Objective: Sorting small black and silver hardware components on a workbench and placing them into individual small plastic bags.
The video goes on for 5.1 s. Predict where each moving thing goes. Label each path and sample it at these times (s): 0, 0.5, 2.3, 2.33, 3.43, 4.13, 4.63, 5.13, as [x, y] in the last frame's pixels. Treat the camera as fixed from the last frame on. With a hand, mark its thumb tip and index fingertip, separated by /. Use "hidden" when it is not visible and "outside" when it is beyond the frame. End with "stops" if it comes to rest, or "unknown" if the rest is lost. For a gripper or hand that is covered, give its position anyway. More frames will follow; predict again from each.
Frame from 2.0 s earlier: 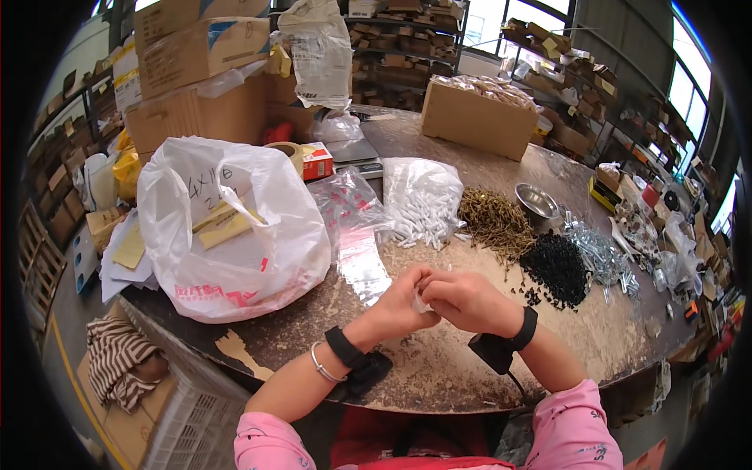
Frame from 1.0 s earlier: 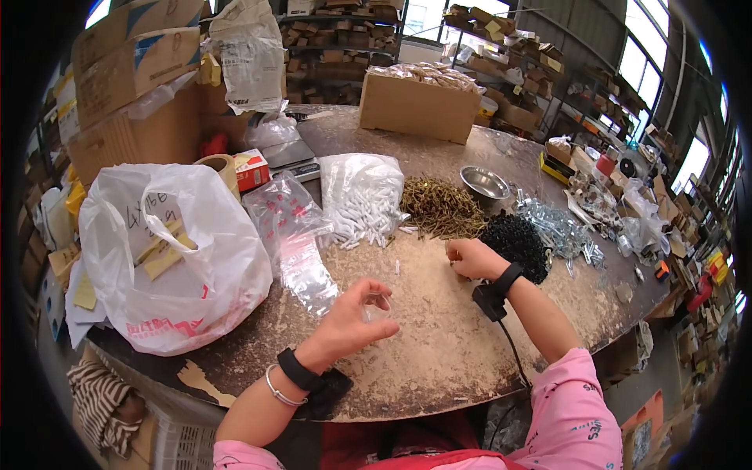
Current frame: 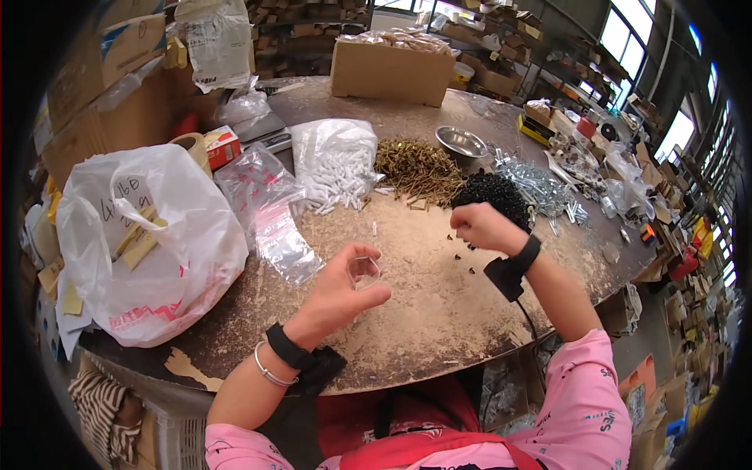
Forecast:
small clear zip bag: [364, 273] [361, 279] [348, 275] [348, 275] [412, 265] [384, 272] [384, 284] [365, 292]
silver metal L-bracket: hidden hidden [584, 232] [584, 231] [537, 211] [381, 259] hidden hidden
left hand: [387, 293]/[376, 256] [384, 302]/[375, 263] [360, 293]/[360, 259] [361, 293]/[361, 259] [429, 284]/[418, 247] [404, 283]/[401, 256] [388, 275]/[397, 270] [359, 265]/[368, 274]
right hand: [459, 227]/[453, 223] [457, 256]/[455, 254] [588, 234]/[588, 230] [589, 234]/[588, 230] [552, 201]/[554, 201] [412, 258]/[398, 253] [398, 265]/[394, 258] [380, 262]/[381, 253]

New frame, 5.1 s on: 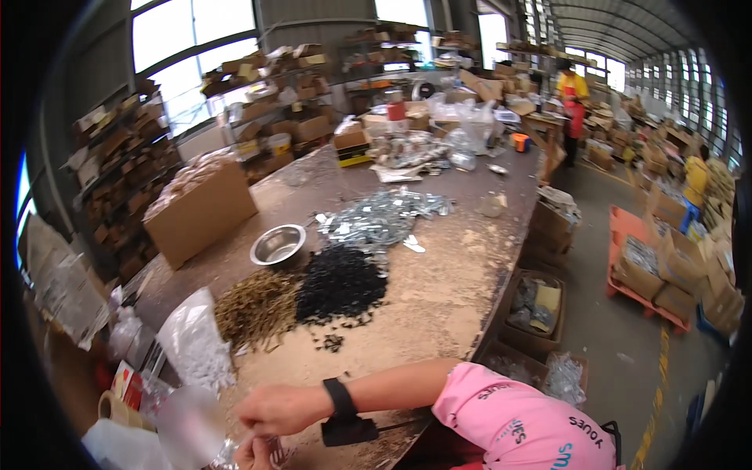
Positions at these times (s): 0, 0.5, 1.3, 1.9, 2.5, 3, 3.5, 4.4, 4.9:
small clear zip bag: [274, 452] [276, 450] [280, 447] [459, 389] hidden hidden hidden hidden hidden
small clear zip bag: hidden hidden hidden hidden [267, 467] [256, 425] [246, 421] [239, 429] [225, 428]
silver metal L-bracket: hidden hidden [288, 453] [457, 393] hidden hidden hidden hidden hidden
left hand: [256, 435]/[271, 433] [266, 439]/[272, 436] [259, 429]/[265, 432] [291, 459]/[278, 435] [241, 464]/[238, 458] [249, 430]/[248, 431] [242, 425]/[242, 429] [237, 429]/[236, 433] [244, 428]/[224, 413]
right hand: [260, 430]/[256, 422] [259, 445]/[258, 437] [273, 431]/[282, 428] [469, 362]/[476, 362] [470, 392]/[451, 391] [257, 417]/[243, 405] [243, 415]/[244, 410] [253, 427]/[244, 432] [231, 367]/[230, 363]

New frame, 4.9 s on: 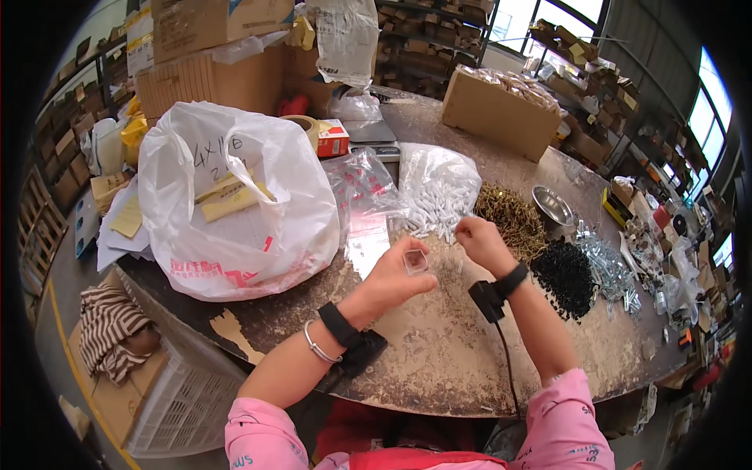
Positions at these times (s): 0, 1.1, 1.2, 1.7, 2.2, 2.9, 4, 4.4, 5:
small clear zip bag: [415, 262] [420, 278] [422, 278] [426, 278] [428, 281] [437, 298] [434, 315] stops
left hand: [435, 281]/[428, 254] [442, 294]/[434, 263] [439, 297]/[431, 264] [446, 304]/[435, 261] [449, 304]/[441, 264] [454, 319]/[448, 288] [451, 342]/[458, 309] [444, 345]/[445, 310] [452, 341]/[445, 308]
right hand: [458, 234]/[459, 230] [439, 257]/[438, 249] [469, 226]/[468, 221] [460, 234]/[460, 234] [475, 264]/[473, 260] [532, 314]/[533, 309] [475, 323]/[472, 312] [609, 302]/[609, 292] [607, 323]/[609, 324]

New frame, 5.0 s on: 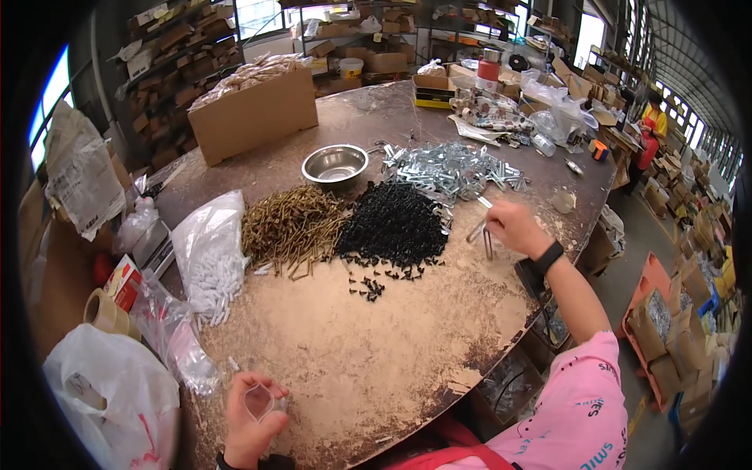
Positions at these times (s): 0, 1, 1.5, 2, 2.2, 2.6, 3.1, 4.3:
small clear zip bag: [261, 402] [277, 393] [275, 393] [284, 383] [280, 377] [264, 388] [271, 372] [271, 387]
silver metal L-bracket: [488, 242] [453, 304] [400, 325] [319, 350] [242, 379] [267, 381] [280, 382] [274, 393]
silver metal L-bracket: [476, 231] [427, 293] [385, 316] [320, 346] [244, 376] hidden hidden hidden
left hand: [290, 409]/[269, 378] [303, 406]/[283, 372] [300, 406]/[282, 374] [309, 398]/[287, 366] [303, 386]/[278, 357] [289, 393]/[277, 359] [269, 372]/[286, 354] [261, 375]/[264, 375]
right hand: [493, 226]/[497, 224] [454, 280]/[447, 271] [419, 274]/[417, 271] [322, 321]/[314, 317] [250, 349]/[240, 357] [272, 381]/[258, 383] [277, 360]/[270, 351] [275, 371]/[275, 368]

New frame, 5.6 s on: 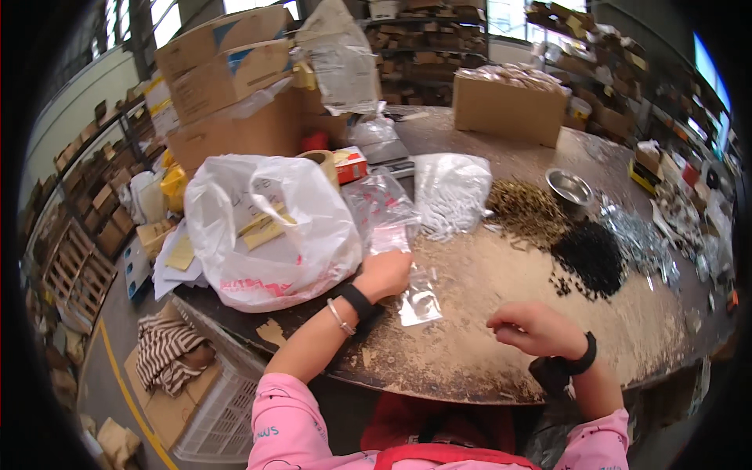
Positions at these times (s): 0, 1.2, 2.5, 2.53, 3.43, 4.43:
small clear zip bag: [418, 298] [452, 264] [423, 261] [421, 254] [428, 251] [439, 283]
left hand: [404, 273]/[403, 269] [446, 264]/[445, 264] [439, 277]/[436, 246] [436, 272]/[431, 242] [439, 266]/[429, 242] [452, 294]/[451, 273]
right hand: [502, 340]/[495, 328] [449, 254]/[448, 264] [450, 254]/[446, 251] [454, 247]/[449, 242] [460, 244]/[458, 242] [520, 239]/[514, 235]

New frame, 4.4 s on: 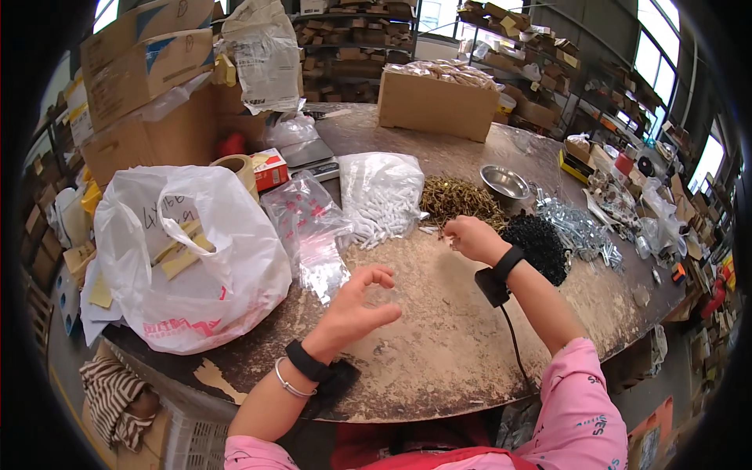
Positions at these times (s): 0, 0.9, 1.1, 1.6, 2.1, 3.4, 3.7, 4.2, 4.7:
small clear zip bag: [378, 298] [393, 312] [390, 321] [392, 318] [402, 318] [415, 316] [410, 317] [422, 320] [419, 322]
silver metal L-bracket: hidden hidden hidden hidden hidden [498, 325] [507, 334] [437, 318] [417, 345]
left hand: [395, 309]/[390, 287] [415, 323]/[403, 279] [412, 336]/[408, 292] [411, 333]/[406, 294] [423, 328]/[418, 285] [433, 337]/[429, 300] [427, 337]/[424, 304] [440, 335]/[439, 306] [434, 325]/[442, 299]
right hand: [454, 239]/[448, 235] [416, 313]/[397, 307] [420, 336]/[401, 328] [494, 276]/[493, 275] [411, 310]/[406, 304] [506, 328]/[507, 323] [526, 343]/[523, 338] [449, 316]/[442, 314] [440, 306]/[439, 302]

